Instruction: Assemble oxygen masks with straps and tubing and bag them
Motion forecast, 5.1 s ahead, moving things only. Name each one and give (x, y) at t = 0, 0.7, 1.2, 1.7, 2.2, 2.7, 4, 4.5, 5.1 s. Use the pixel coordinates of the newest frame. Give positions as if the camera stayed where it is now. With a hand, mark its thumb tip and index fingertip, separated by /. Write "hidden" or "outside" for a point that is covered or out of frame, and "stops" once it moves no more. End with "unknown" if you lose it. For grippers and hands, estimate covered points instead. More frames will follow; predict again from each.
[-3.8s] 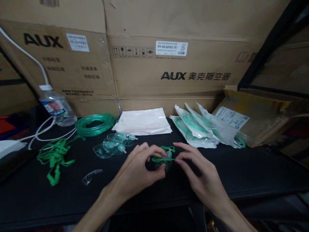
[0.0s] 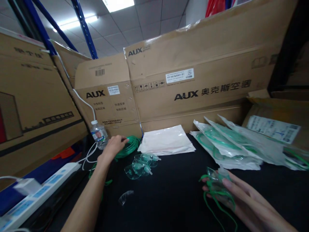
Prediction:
clear oxygen mask with green strap: (217, 184) (212, 190) (211, 191) (211, 192) (211, 191) (211, 191) (266, 199) (287, 202) (246, 202)
coil of green tubing: hidden hidden hidden (126, 146) (122, 137) (115, 115) (202, 202) (195, 196) (191, 190)
left hand: (129, 140)/(127, 140) (131, 139)/(132, 136) (131, 134)/(131, 132) (129, 148)/(127, 148) (123, 131)/(122, 131) (107, 103)/(108, 105) (209, 229)/(223, 223) outside/(206, 226) (224, 219)/(223, 221)
right hand: (225, 179)/(212, 170) (211, 187)/(199, 179) (211, 188)/(200, 180) (212, 188)/(199, 180) (212, 188)/(199, 179) (212, 188)/(199, 180) (254, 176)/(239, 168) (253, 193)/(258, 204) (236, 197)/(236, 196)

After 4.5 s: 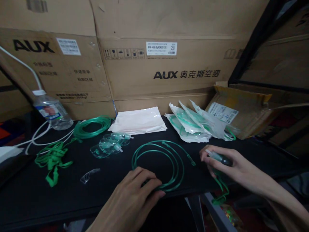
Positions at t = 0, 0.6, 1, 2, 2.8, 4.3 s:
clear oxygen mask with green strap: (220, 160) (195, 164) (192, 168) (191, 175) (182, 177) (181, 179)
coil of green tubing: (159, 166) (158, 162) (161, 165) (159, 168) (153, 167) (150, 168)
left hand: (160, 192)/(164, 186) (178, 178)/(177, 180) (163, 144)/(165, 144) (144, 159)/(146, 160) (159, 175)/(162, 173) (157, 169)/(162, 166)
right hand: (201, 157)/(202, 164) (190, 162)/(190, 161) (187, 166)/(187, 164) (190, 180)/(183, 184) (174, 182)/(168, 176) (172, 170)/(169, 174)

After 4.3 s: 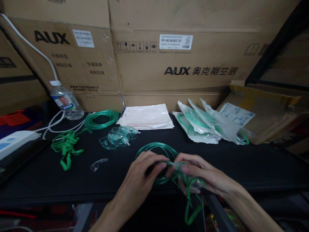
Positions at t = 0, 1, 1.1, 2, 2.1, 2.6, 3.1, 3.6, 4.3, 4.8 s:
clear oxygen mask with green strap: (189, 177) (196, 168) (195, 168) (190, 169) (190, 170) (188, 171) (186, 175) (185, 171) (189, 181) (205, 196)
coil of green tubing: (157, 163) (164, 165) (164, 165) (163, 166) (164, 166) (163, 165) (163, 166) (164, 166) (163, 166) (170, 179)
left hand: (164, 165)/(170, 162) (168, 163)/(173, 159) (167, 163)/(173, 159) (165, 166)/(170, 169) (166, 166)/(170, 168) (172, 168)/(173, 160) (164, 166)/(168, 165) (163, 165)/(166, 170) (166, 157)/(173, 137) (167, 154)/(166, 149)
right hand: (180, 167)/(176, 171) (187, 155)/(182, 168) (185, 155)/(180, 167) (174, 174)/(175, 175) (175, 174)/(174, 172) (174, 163)/(176, 176) (172, 167)/(173, 178) (171, 174)/(169, 175) (182, 162)/(181, 174) (196, 178)/(195, 185)

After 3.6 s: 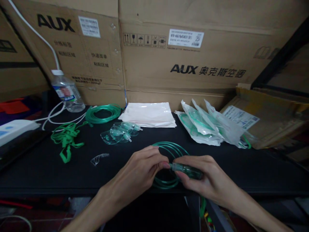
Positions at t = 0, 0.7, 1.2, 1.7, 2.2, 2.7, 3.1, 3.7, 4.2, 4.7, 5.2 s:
clear oxygen mask with green strap: (189, 171) (194, 181) (208, 197) (206, 177) (202, 174) (201, 172) (198, 162) (190, 164) (167, 159) (156, 138) (161, 128)
coil of green tubing: (167, 165) (166, 165) (172, 178) (171, 168) (171, 168) (172, 173) (173, 148) (164, 137) (177, 124) (185, 103) (178, 104)
left hand: (167, 164)/(169, 169) (168, 156)/(177, 136) (169, 152)/(168, 148) (164, 148)/(165, 143) (169, 146)/(178, 144) (169, 153)/(166, 146) (169, 126)/(170, 125) (168, 118)/(171, 116) (192, 104)/(197, 103) (176, 105)/(176, 115) (163, 91)/(166, 96)
right hand: (175, 173)/(172, 174) (187, 162)/(185, 174) (199, 178)/(198, 185) (195, 165)/(193, 167) (182, 155)/(187, 158) (189, 161)/(191, 162) (183, 142)/(183, 138) (181, 148)/(179, 133) (192, 111)/(191, 106) (209, 88)/(202, 100) (191, 100)/(194, 106)

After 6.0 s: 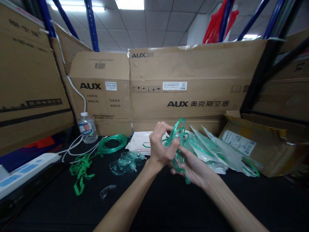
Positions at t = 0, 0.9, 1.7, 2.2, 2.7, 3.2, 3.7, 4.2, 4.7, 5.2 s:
clear oxygen mask with green strap: (177, 150) (175, 151) (186, 148) (182, 153) (216, 177) (221, 208) (216, 210) (219, 212) (234, 220) outside
coil of green tubing: (178, 146) (171, 146) (183, 144) (176, 150) (206, 174) (210, 203) (205, 206) (207, 207) (222, 213) outside
white plastic packaging bag: (142, 141) (142, 141) (142, 141) (142, 141) (156, 159) (156, 138) (156, 140) (158, 136) (168, 181) (177, 192)
left hand: (176, 137)/(173, 139) (167, 143)/(168, 144) (154, 145)/(153, 145) (131, 139)/(129, 138) (156, 180)/(156, 179) (136, 142)/(138, 142) (137, 137)/(134, 140) (142, 129)/(140, 131) (179, 229)/outside outside/(183, 230)
right hand: (172, 141)/(171, 151) (178, 138)/(177, 140) (185, 136)/(186, 138) (178, 138)/(180, 141) (206, 154)/(207, 160) (208, 177)/(209, 184) (204, 179)/(203, 183) (206, 179)/(204, 183) (218, 185)/(216, 188) (235, 200)/(233, 205)

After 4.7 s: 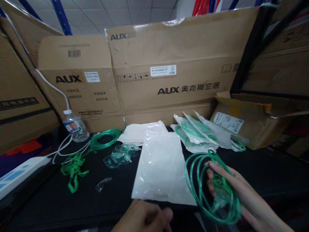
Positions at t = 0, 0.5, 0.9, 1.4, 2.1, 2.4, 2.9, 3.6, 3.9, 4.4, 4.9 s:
clear oxygen mask with green strap: (222, 192) (242, 210) (243, 212) (239, 210) (233, 216) (231, 218) (238, 229) (221, 230) (204, 229) (203, 231) (205, 227)
coil of green tubing: (211, 188) (228, 203) (228, 205) (225, 205) (220, 208) (218, 212) (222, 221) (203, 220) (193, 219) (191, 221) (192, 217)
white plastic packaging bag: (162, 168) (171, 176) (173, 177) (147, 156) (152, 151) (154, 154) (163, 160) (166, 157) (167, 156) (168, 159) (168, 161)
left hand: (172, 207)/outside (172, 228)/(177, 207) (158, 213)/(173, 206) (122, 158)/(130, 162) (136, 125)/(142, 123) (173, 150)/(166, 144) (179, 202)/(187, 184) (165, 183)/(173, 185) (168, 175)/(171, 177) (170, 176)/(173, 179) (166, 171)/(167, 176)
right hand: (208, 164)/(207, 167) (223, 175)/(221, 180) (223, 177)/(223, 182) (219, 176)/(220, 183) (211, 179)/(212, 188) (209, 183)/(211, 194) (210, 195)/(219, 210) (198, 193)/(190, 195) (186, 192)/(181, 201) (184, 193)/(179, 191) (184, 184)/(181, 183)

